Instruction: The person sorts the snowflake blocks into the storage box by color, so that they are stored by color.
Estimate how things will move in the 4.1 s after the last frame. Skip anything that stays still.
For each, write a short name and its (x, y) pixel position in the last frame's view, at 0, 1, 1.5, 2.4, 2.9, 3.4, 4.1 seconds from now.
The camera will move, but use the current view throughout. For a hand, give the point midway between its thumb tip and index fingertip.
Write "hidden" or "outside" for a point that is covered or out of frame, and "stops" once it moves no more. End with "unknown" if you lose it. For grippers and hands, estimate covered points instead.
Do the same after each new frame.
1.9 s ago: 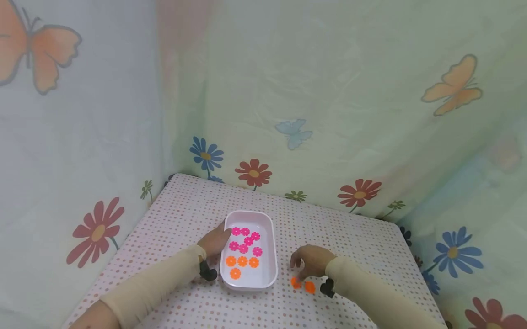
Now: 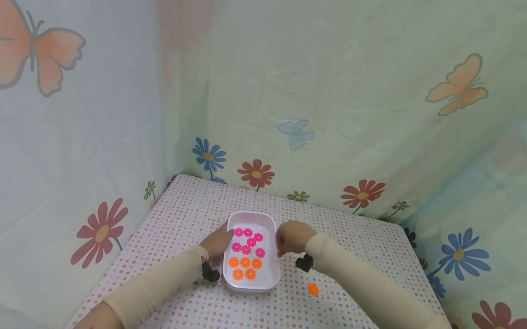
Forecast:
orange snowflake block: (313, 290) (309, 279) (262, 275) stops
left hand: (244, 226) (244, 226) (244, 226) (226, 191) (227, 187) (234, 186) unknown
right hand: (292, 257) (320, 276) (274, 270) (300, 208) (305, 203) (305, 201) unknown

